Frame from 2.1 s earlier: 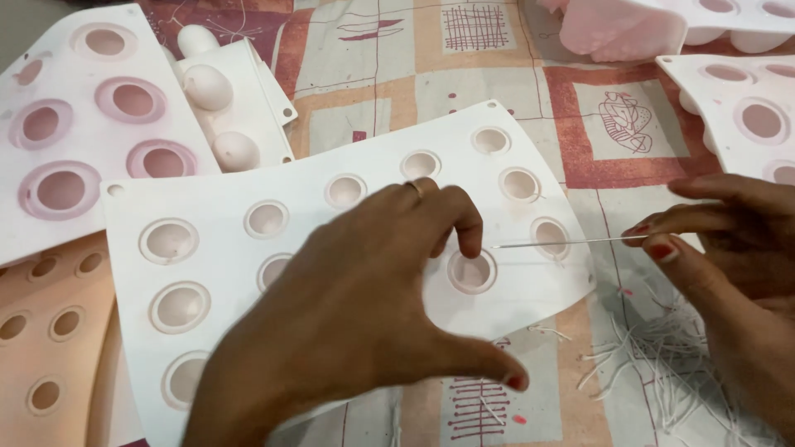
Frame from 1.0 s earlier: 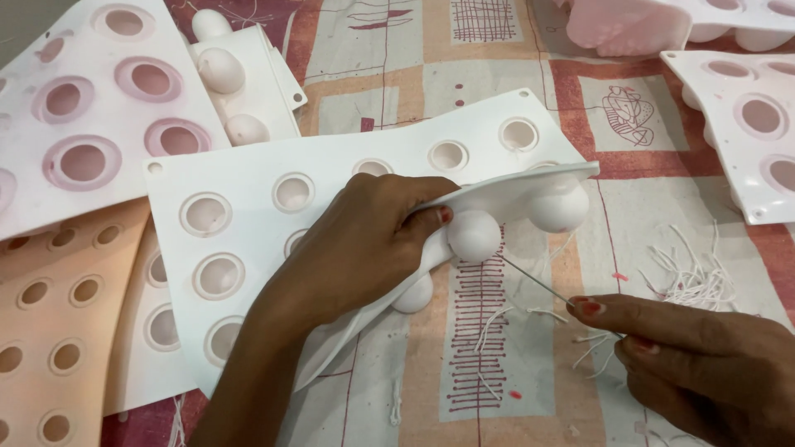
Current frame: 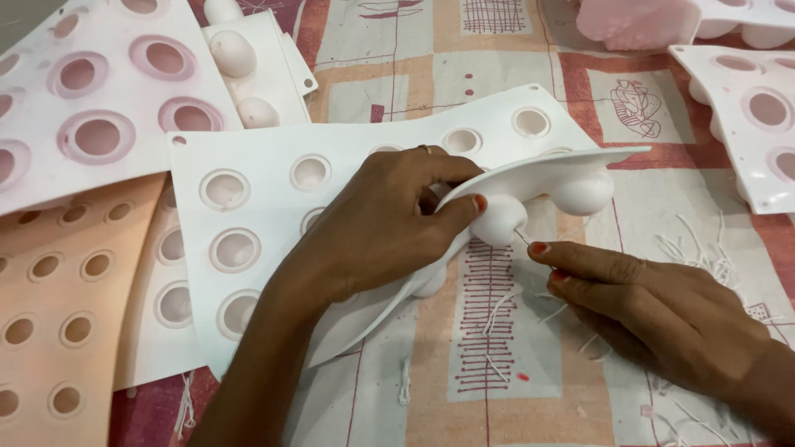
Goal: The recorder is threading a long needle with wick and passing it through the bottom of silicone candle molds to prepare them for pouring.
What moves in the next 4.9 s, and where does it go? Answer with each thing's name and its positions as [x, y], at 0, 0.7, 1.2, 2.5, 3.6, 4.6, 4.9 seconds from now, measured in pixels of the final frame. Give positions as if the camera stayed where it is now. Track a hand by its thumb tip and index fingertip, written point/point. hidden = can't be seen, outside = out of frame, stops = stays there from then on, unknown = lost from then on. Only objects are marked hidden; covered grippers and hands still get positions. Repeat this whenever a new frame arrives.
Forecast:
white silicone mold with fifteen round cavities: [379, 214] [391, 212] [393, 217] stops
long metal needle: [527, 242] [476, 213] [503, 216] hidden [591, 229] [615, 217] [616, 216]
left hand: [478, 205]/[481, 193] [467, 221]/[484, 206] [489, 214]/[490, 206] [548, 277]/[560, 221] [515, 267]/[508, 237] [511, 252]/[508, 254] [517, 250]/[511, 255]
right hand: [566, 304]/[567, 279] [543, 314]/[546, 283] [575, 308]/[595, 276] [559, 262]/[546, 240] [613, 227]/[586, 217] [649, 207]/[612, 212] [648, 206]/[608, 211]

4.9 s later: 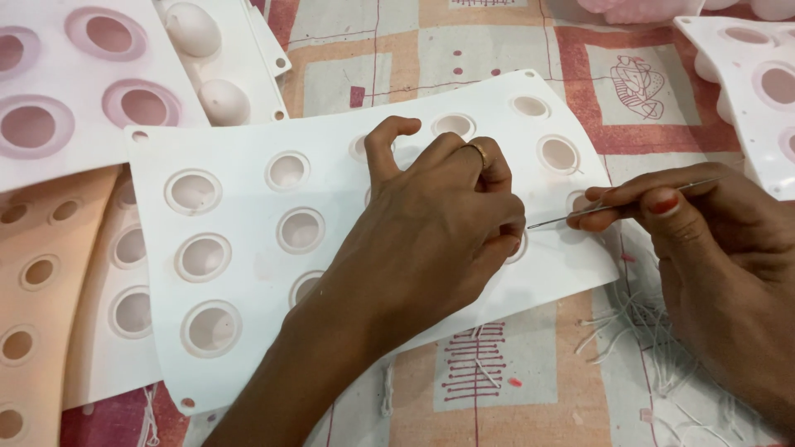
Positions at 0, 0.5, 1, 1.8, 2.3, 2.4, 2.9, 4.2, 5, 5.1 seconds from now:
long metal needle: [621, 205] [622, 203] [657, 184] [594, 235] [558, 266] [557, 258] [541, 280] [527, 272] stops
short white wick: hidden hidden hidden hidden hidden hidden [586, 339] [618, 294] [610, 279] [609, 273]
left hand: [510, 243]/[504, 250] [482, 215]/[504, 220] [520, 216]/[532, 191] [603, 227]/[606, 207] [582, 212]/[597, 195] [582, 223]/[595, 196] [572, 248]/[583, 230] [565, 229]/[570, 199] [556, 242]/[574, 225] [555, 241]/[573, 225]
right hand: [659, 194]/[612, 200] [666, 191]/[617, 196] [696, 181]/[661, 178] [621, 247]/[602, 225] [690, 327]/[659, 310] [664, 334]/[628, 319] [606, 338]/[583, 313] [622, 270]/[632, 244] [612, 278]/[629, 235] [616, 266]/[622, 230]

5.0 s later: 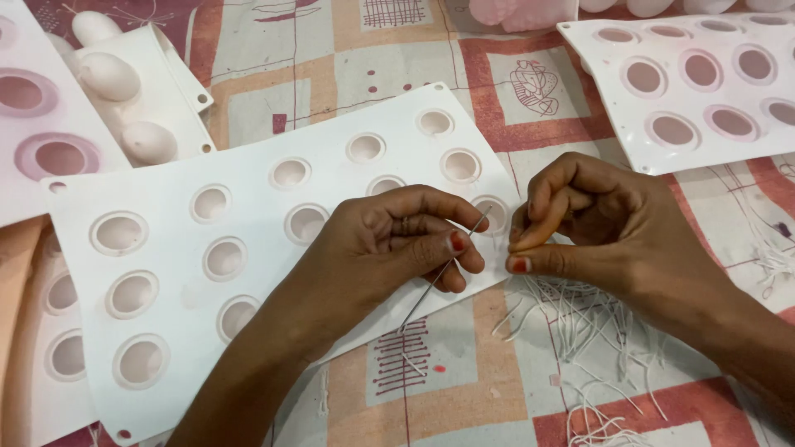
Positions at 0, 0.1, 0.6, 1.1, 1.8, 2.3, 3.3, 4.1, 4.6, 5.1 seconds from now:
short white wick: [514, 268] [514, 263] [508, 254] [491, 234] [482, 237] [515, 218] [505, 257] [510, 259] stops
left hand: [457, 243]/[477, 225] [457, 242]/[477, 226] [454, 237]/[474, 222] [451, 235]/[468, 220] [451, 234]/[466, 223] [444, 229]/[451, 235] [466, 249]/[476, 242] stops
right hand: [521, 267]/[529, 227] [524, 256]/[525, 224] [538, 204]/[521, 160] [497, 252]/[493, 220] [490, 252]/[482, 226] [528, 222]/[516, 213] [518, 232]/[497, 237] [519, 240]/[497, 239] [519, 242]/[498, 238] [522, 230]/[501, 245]

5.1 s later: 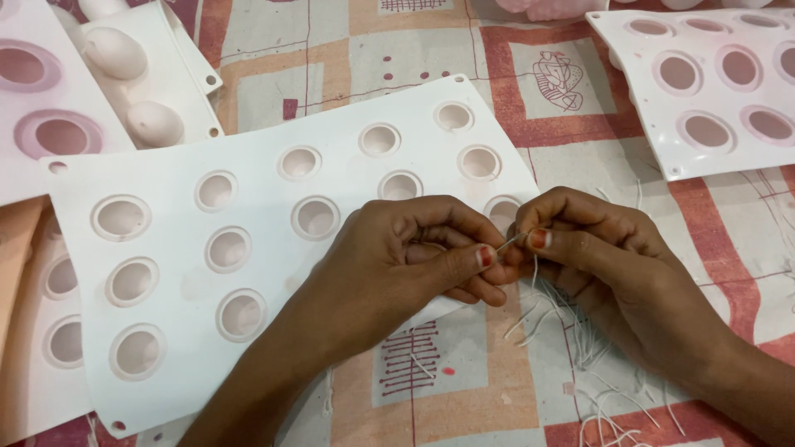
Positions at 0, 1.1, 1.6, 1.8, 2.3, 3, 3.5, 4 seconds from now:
long metal needle: [475, 266] [480, 260] [482, 261] [481, 261] [484, 265] [484, 268] [489, 264] [490, 269]
short white wick: [535, 263] [531, 264] [533, 266] [533, 266] [526, 273] [523, 273] [517, 267] [517, 268]
left hand: [487, 252]/[496, 246] [488, 252]/[497, 249] [491, 254]/[498, 250] [492, 256]/[500, 252] [494, 266]/[502, 260] [490, 268]/[499, 262] stops
right hand: [546, 231]/[522, 246] [544, 242]/[514, 241] [545, 245]/[517, 243] [543, 246]/[517, 242] [539, 258]/[528, 244] [541, 260]/[523, 244] [551, 254]/[533, 223] [536, 261]/[522, 226]

